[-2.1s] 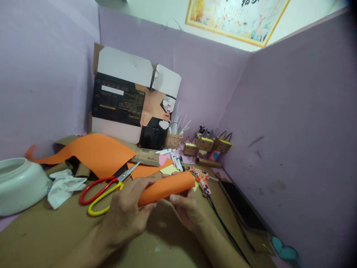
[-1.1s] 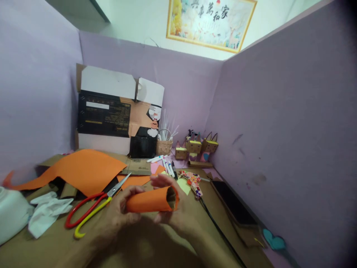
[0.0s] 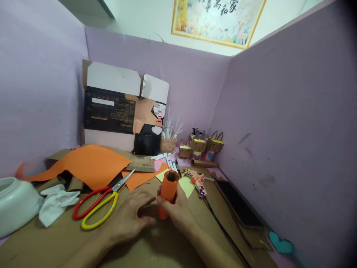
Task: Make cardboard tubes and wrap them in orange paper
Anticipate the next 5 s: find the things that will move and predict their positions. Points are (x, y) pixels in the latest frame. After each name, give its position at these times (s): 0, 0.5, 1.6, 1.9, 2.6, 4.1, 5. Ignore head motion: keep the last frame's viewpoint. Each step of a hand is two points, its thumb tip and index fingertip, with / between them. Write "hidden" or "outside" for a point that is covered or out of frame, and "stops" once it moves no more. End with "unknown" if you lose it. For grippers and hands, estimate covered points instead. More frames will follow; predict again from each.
orange paper-wrapped cardboard tube: (168, 194) (164, 195) (155, 200) (147, 207) (158, 209) (170, 198) (137, 203)
red and yellow scissors: (107, 194) (107, 194) (107, 194) (107, 194) (108, 196) (120, 195) (129, 196)
left hand: (153, 220)/(159, 204) (150, 215)/(157, 200) (159, 216)/(161, 195) (155, 208)/(159, 193) (110, 194)/(110, 196) (118, 196)/(126, 185) (124, 201)/(132, 182)
right hand: (157, 200)/(161, 191) (157, 213)/(159, 208) (147, 219)/(146, 200) (146, 223)/(152, 190) (163, 193)/(158, 190) (172, 187)/(168, 181) (160, 188)/(161, 184)

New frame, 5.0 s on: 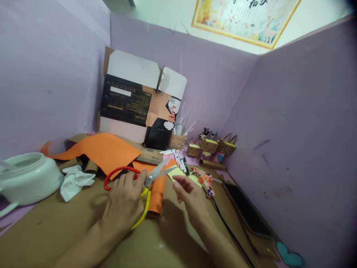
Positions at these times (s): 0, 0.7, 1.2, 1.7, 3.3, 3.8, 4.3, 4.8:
orange paper-wrapped cardboard tube: (157, 194) (157, 194) (157, 194) (157, 194) (203, 174) (197, 171) (186, 187) (181, 194)
red and yellow scissors: (142, 185) (132, 169) (117, 162) (125, 158) hidden hidden (144, 189) (145, 192)
thin orange paper strip: hidden (167, 206) (125, 226) hidden hidden hidden hidden hidden
left hand: (137, 189)/(144, 172) (129, 176)/(134, 158) (116, 169)/(119, 152) (123, 165)/(132, 149) unknown
right hand: (173, 181)/(172, 178) (164, 195)/(170, 204) (118, 260)/(128, 212) outside (202, 161)/(204, 167) (191, 164)/(194, 163) (173, 197)/(180, 196) (174, 207)/(179, 199)

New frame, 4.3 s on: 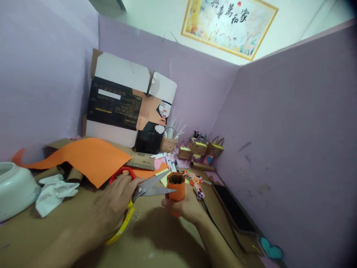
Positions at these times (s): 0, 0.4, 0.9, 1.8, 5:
orange paper-wrapped cardboard tube: (176, 192) (171, 200) (170, 199) (173, 187) (172, 182)
left hand: (126, 198)/(142, 181) (122, 204)/(145, 184) (123, 203)/(145, 187) (123, 204)/(144, 190) unknown
right hand: (163, 203)/(170, 202) (164, 213)/(169, 205) (163, 213)/(166, 206) (168, 194)/(167, 192) (168, 191)/(166, 178)

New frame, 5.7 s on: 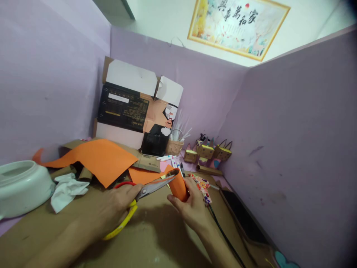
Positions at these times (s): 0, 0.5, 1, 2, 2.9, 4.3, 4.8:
orange paper-wrapped cardboard tube: (177, 185) (175, 187) (175, 186) (176, 197) (176, 189) stops
right hand: (170, 195)/(173, 184) (168, 197)/(171, 188) (169, 195)/(172, 187) (173, 195)/(172, 184) (173, 196)/(171, 181) (173, 193)/(174, 172) (171, 195)/(171, 175)

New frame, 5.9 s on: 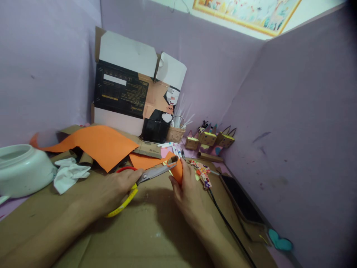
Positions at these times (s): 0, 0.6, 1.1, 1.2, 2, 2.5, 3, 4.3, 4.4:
orange paper-wrapped cardboard tube: (176, 170) (176, 170) (172, 179) (170, 181) (171, 179) (172, 178) (177, 192) (164, 182) (164, 183)
red and yellow scissors: (136, 181) (135, 182) (118, 162) (113, 157) (114, 156) (125, 163) (123, 168) stops
right hand: (175, 176)/(178, 157) (174, 176)/(177, 158) (167, 181)/(167, 168) (168, 183)/(166, 170) (165, 183)/(166, 174) (171, 180)/(169, 171) (178, 176)/(183, 170) (166, 188)/(163, 174) (165, 189)/(163, 172)

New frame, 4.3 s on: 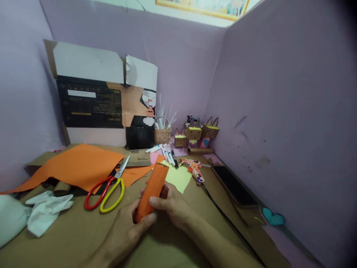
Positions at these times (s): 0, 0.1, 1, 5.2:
orange paper-wrapped cardboard tube: (152, 194) (152, 194) (128, 187) (185, 147)
large orange paper sheet: (80, 165) (80, 165) (80, 165) (108, 161)
left hand: (156, 212)/(153, 210) (155, 212)/(152, 213) (135, 199)/(139, 205) (93, 175)/(93, 168)
right hand: (150, 202)/(149, 186) (150, 204)/(149, 184) (147, 217)/(133, 212) (127, 159)/(129, 155)

